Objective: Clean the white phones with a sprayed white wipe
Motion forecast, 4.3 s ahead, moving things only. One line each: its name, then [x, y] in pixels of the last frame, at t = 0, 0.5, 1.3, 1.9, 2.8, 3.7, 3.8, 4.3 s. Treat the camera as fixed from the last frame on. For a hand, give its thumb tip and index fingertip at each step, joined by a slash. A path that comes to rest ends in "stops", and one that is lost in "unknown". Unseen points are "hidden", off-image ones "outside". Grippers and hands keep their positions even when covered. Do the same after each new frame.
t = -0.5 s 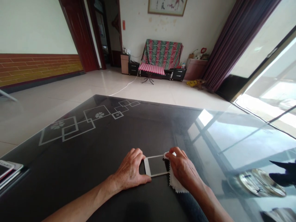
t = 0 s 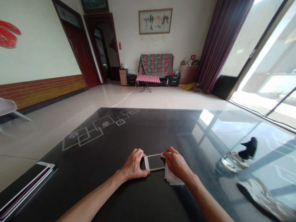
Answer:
white smartphone: [156, 162] [159, 172] stops
white wipe with zigzag edges: [171, 174] [177, 189] [175, 186] [173, 186] [161, 186] [169, 186] [169, 186] [162, 185]
left hand: [147, 171]/[146, 160] [149, 184]/[148, 167] [146, 182]/[148, 167] stops
right hand: [167, 155]/[162, 157] [172, 167]/[165, 168] [170, 165]/[166, 167] [170, 166]/[167, 170] [158, 169]/[155, 172] [165, 170]/[160, 171] [164, 169]/[159, 170] [159, 168]/[154, 169]

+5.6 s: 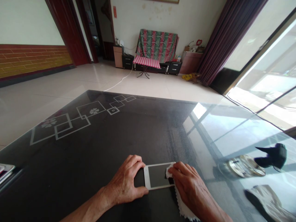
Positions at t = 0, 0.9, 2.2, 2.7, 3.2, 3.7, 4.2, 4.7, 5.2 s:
white wipe with zigzag edges: [181, 200] [181, 209] [192, 221] outside outside outside outside outside outside
left hand: [144, 190]/[147, 170] [144, 190]/[147, 170] [144, 188]/[146, 171] [143, 189]/[147, 171] [140, 186]/[147, 171] [142, 185]/[148, 171] [140, 183]/[147, 171] [141, 178]/[147, 170] [142, 175]/[147, 170]
right hand: [176, 176]/[167, 175] [178, 186]/[168, 184] [187, 191]/[176, 188] [179, 193]/[170, 194] [174, 194]/[165, 195] [163, 195]/[156, 199] [160, 197]/[152, 200] [158, 196]/[150, 201] [156, 197]/[148, 200]

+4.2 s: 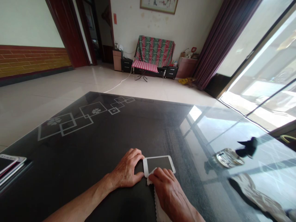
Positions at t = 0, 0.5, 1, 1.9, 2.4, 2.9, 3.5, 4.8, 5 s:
white smartphone: [159, 165] [159, 165] [159, 166] [159, 166] [159, 166] [159, 165] [159, 166] [158, 170] [161, 174]
white wipe with zigzag edges: [159, 205] [157, 204] [156, 203] [155, 201] [154, 200] [154, 195] [155, 196] [171, 181] [174, 186]
left hand: [140, 172]/[146, 161] [141, 168]/[146, 161] [141, 166]/[145, 161] [139, 163]/[145, 162] [139, 163]/[145, 161] [139, 162]/[145, 162] [139, 162]/[145, 162] [141, 174]/[147, 173] [145, 180]/[149, 179]
right hand: [157, 183]/[150, 185] [155, 182]/[149, 186] [154, 183]/[146, 185] [152, 180]/[146, 183] [152, 179]/[146, 181] [151, 174]/[145, 175] [152, 175]/[147, 177] [169, 163]/[161, 163] [168, 166]/[159, 167]

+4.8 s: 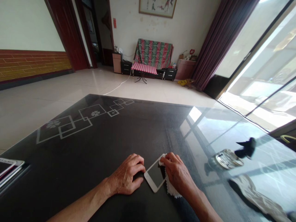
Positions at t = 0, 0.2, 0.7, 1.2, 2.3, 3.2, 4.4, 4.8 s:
white wipe with zigzag edges: [170, 183] [172, 188] [178, 188] [170, 182] outside outside outside outside
left hand: [140, 177]/[145, 175] [143, 183]/[147, 181] [148, 189]/[153, 182] [148, 196]/[151, 186] [148, 197]/[152, 184] [150, 193]/[153, 186] [144, 189]/[152, 188] [145, 188]/[152, 189]
right hand: [168, 165]/[160, 165] [167, 168]/[158, 169] [177, 166]/[170, 165] [166, 160]/[160, 160] [175, 201]/[164, 201] [173, 203]/[163, 202] [166, 199]/[160, 206] [162, 196]/[158, 203]

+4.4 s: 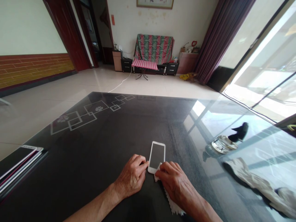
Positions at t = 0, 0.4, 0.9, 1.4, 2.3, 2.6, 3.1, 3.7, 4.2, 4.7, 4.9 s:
white wipe with zigzag edges: [171, 195] [169, 195] [170, 196] [166, 194] [164, 194] [164, 193] [170, 186] [171, 184] [174, 193] [171, 173] [170, 164]
left hand: [144, 168]/[151, 168] [144, 168]/[150, 169] [144, 168]/[152, 168] [144, 168]/[151, 169] [144, 168]/[151, 169] [144, 168]/[152, 168] [146, 170]/[152, 167] [150, 172]/[153, 168] [153, 175]/[152, 170] stops
right hand: [162, 176]/[158, 181] [159, 174]/[155, 179] [159, 175]/[156, 180] [156, 173]/[153, 177] [155, 171]/[152, 175] [155, 171]/[152, 175] [162, 167]/[156, 170] [162, 165]/[157, 167] [166, 173]/[159, 176] [165, 155]/[159, 156] [163, 147]/[158, 148]

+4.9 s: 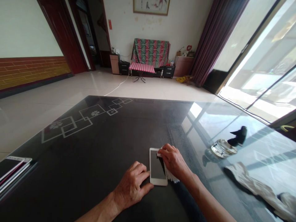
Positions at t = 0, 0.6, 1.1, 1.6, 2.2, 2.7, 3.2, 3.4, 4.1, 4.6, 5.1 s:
white wipe with zigzag edges: [169, 171] [172, 183] [177, 204] [176, 197] [171, 175] [170, 171] [178, 202] [179, 205] [165, 168] [172, 197] [166, 178]
right hand: [162, 153]/[157, 154] [165, 161]/[158, 162] [169, 180]/[161, 182] [168, 175]/[160, 176] [165, 155]/[160, 156] [165, 151]/[160, 153] [168, 176]/[164, 180] [168, 179]/[165, 184] [157, 149]/[156, 154] [162, 174]/[158, 179] [158, 157]/[156, 161]

